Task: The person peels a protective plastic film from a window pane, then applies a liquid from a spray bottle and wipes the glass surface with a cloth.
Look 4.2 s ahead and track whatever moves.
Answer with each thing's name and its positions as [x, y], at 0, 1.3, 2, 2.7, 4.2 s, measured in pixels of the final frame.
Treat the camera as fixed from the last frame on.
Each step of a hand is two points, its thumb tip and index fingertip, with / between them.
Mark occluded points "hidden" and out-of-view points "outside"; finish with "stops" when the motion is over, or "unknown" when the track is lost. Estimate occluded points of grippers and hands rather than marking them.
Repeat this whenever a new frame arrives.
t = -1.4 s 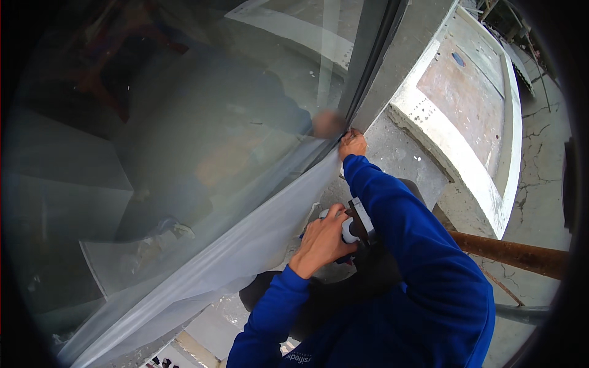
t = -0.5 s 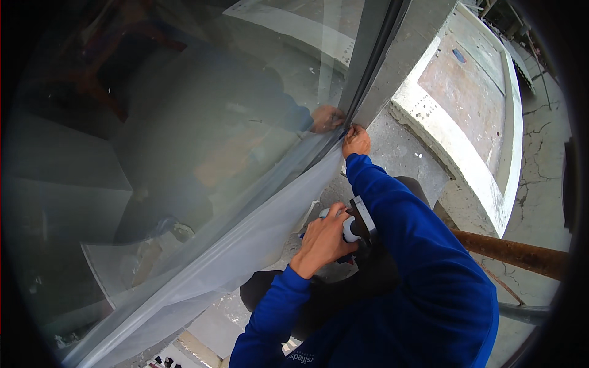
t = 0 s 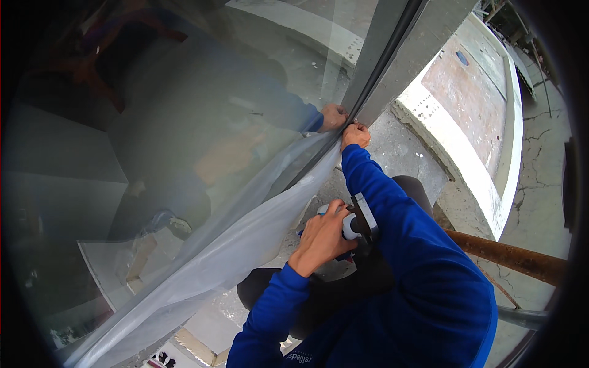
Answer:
translucent plastic film: [221, 258] [214, 259] [202, 276] [203, 274] [157, 319]
adhesive remover spray bottle: [349, 224] [342, 227] [352, 237] [348, 233] [339, 194]
blue, red and grey cloth: [343, 255] [337, 259] [341, 272] [336, 271] [333, 229]
left hand: [354, 242]/[349, 222] [347, 241]/[340, 214] [353, 254]/[353, 224] [348, 254]/[344, 221] [344, 217]/[314, 183]
right hand: [357, 123]/[356, 124] [330, 151]/[331, 149] [341, 175]/[342, 175] [306, 196]/[306, 197] [336, 199]/[332, 185]

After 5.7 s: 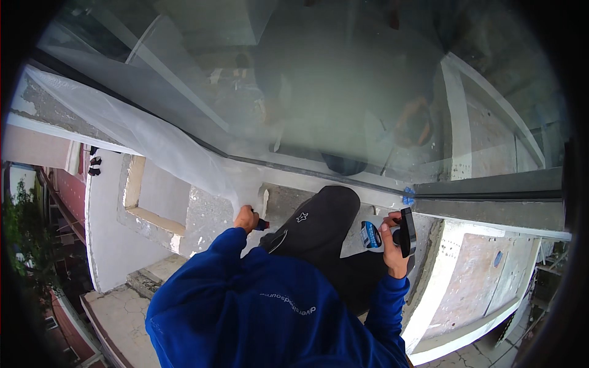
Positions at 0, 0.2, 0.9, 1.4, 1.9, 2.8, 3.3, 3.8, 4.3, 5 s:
adhesive remover spray bottle: [383, 235] [379, 232] [375, 237] [370, 240] stops
blue, red and grey cloth: [260, 224] [224, 236] [247, 216] [295, 184] [300, 179] [300, 183] [289, 182] [294, 181] [275, 187] [220, 204]
left hand: [258, 212]/[255, 211] [219, 228]/[213, 227] [271, 201]/[267, 201] [290, 172]/[291, 175] [290, 171]/[288, 174] [292, 175]/[290, 174] [281, 170]/[277, 172] [286, 171]/[286, 174] [267, 176]/[264, 177] [210, 193]/[207, 196]
right hand: [382, 226]/[389, 218] [378, 221]/[384, 212] [374, 225]/[381, 218] [370, 228]/[377, 221] [367, 228]/[373, 221] stops

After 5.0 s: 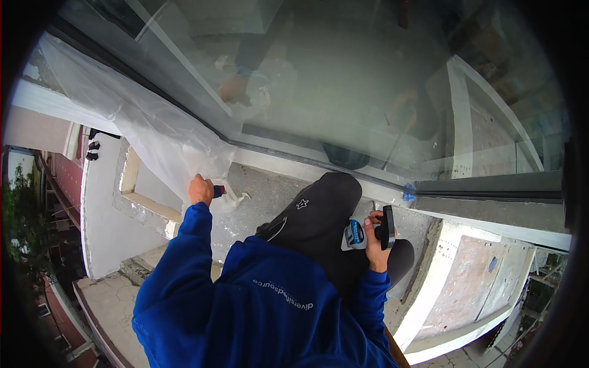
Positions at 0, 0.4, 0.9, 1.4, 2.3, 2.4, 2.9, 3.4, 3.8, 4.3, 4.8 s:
translucent plastic film: [156, 133] [150, 131] [151, 132] [154, 132] [143, 129] [145, 130] [145, 130] [146, 127] [147, 127] [146, 128] [136, 122]
blue, red and grey cloth: [217, 191] [230, 221] [243, 167] [242, 163] [232, 158] [231, 152] [231, 165] [232, 145] [233, 144] [234, 173] [215, 148]
left hand: [208, 180]/[204, 182] [226, 209]/[204, 190] [236, 155]/[226, 156] [230, 152]/[226, 153] [221, 145]/[212, 150] [219, 141]/[212, 147] [218, 150]/[212, 157] [217, 138]/[214, 145] [214, 137]/[213, 140] [220, 149]/[210, 152] [198, 129]/[197, 131]

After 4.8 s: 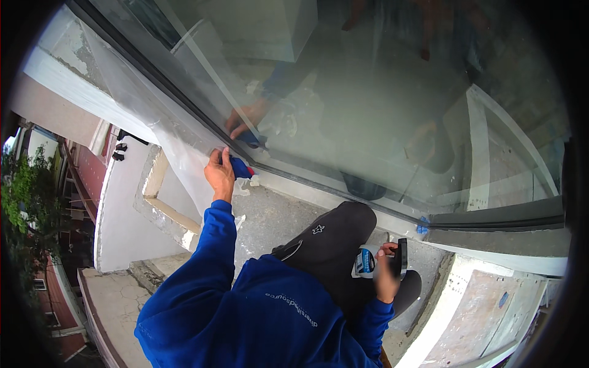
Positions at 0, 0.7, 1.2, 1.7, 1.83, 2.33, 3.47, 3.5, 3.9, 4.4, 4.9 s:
translucent plastic film: [170, 133] [156, 131] [156, 131] [148, 122] [149, 123] [150, 128] [150, 128] [149, 127] [148, 131] [150, 130] [144, 127]
blue, red and grey cloth: [240, 168] [237, 190] [115, 44] [96, 29] [97, 30] [96, 27] [93, 32] [92, 31] [94, 29] [88, 33] [68, 64]
left hand: [226, 148]/[224, 150] [227, 160]/[218, 163] [77, 19]/[65, 29] unknown
right hand: [380, 252]/[385, 247] [381, 250]/[388, 245] [381, 245]/[385, 239] [381, 244]/[385, 239] [381, 245]/[385, 240] [380, 245]/[385, 239] [378, 244]/[384, 240] [379, 245]/[384, 240] [380, 244]/[385, 238] [377, 244]/[383, 237] [376, 242]/[387, 229]

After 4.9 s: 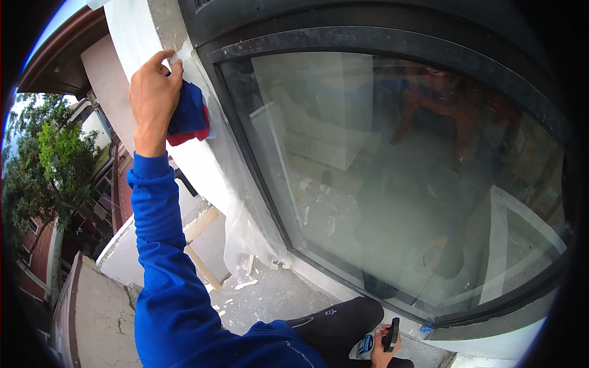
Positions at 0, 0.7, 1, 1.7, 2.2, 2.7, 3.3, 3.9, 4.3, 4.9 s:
translucent plastic film: [237, 193] [241, 202] [244, 209] [249, 232] [238, 233] stops
adhesive remover spray bottle: [375, 343] [376, 344] [375, 343] [375, 343] [375, 343] [370, 327] [359, 305] [367, 296] [373, 284] [444, 275]
blue, red and grey cloth: [189, 113] [210, 122] [226, 179] [221, 287] [204, 288] [303, 303] [297, 249] [338, 190] [258, 103] [275, 59]
left hand: [178, 59]/[171, 54] [186, 78]/[182, 84] [193, 143]/[194, 150] [229, 269]/[222, 271] [203, 273]/[209, 280] [307, 285]/[311, 296] [277, 224]/[305, 230] [349, 215]/[352, 191] [296, 120]/[268, 86] [292, 65]/[263, 38]
right hand: [379, 332]/[392, 322] [380, 331]/[385, 330] [381, 331]/[387, 329] [383, 331]/[388, 329] [382, 331]/[387, 328] [363, 314]/[375, 314] [352, 290]/[366, 289] [358, 273]/[376, 272] [366, 257]/[383, 264] [410, 182]/[441, 182]

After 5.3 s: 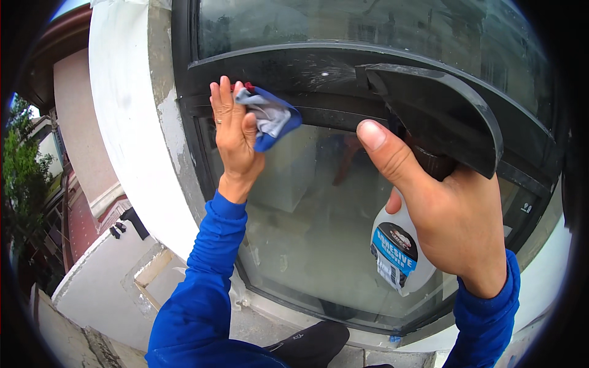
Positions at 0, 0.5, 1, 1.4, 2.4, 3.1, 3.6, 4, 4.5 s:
adhesive remover spray bottle: [410, 225] [425, 243] [462, 248] [483, 257] [507, 322] [508, 314] [511, 298] [502, 315] [509, 310]
blue, red and grey cloth: [265, 115] [152, 83] [179, 85] [317, 58] [554, 164] [530, 197] [555, 157] [541, 215] [551, 198]
left hand: [260, 118]/[243, 83] [178, 80]/[162, 74] [209, 87]/[193, 72] [329, 91]/[322, 53] [548, 182]/[559, 157] [513, 199]/[535, 190] [546, 169]/[549, 166] [528, 206]/[545, 198] [536, 190]/[544, 183]
right hand: [361, 131]/[374, 126] [381, 166]/[395, 164] [461, 163]/[457, 170] [486, 173]/[481, 174] [543, 289]/[539, 278] [541, 273]/[539, 267] [547, 253]/[540, 256] [535, 271]/[534, 268] [540, 265]/[539, 261]

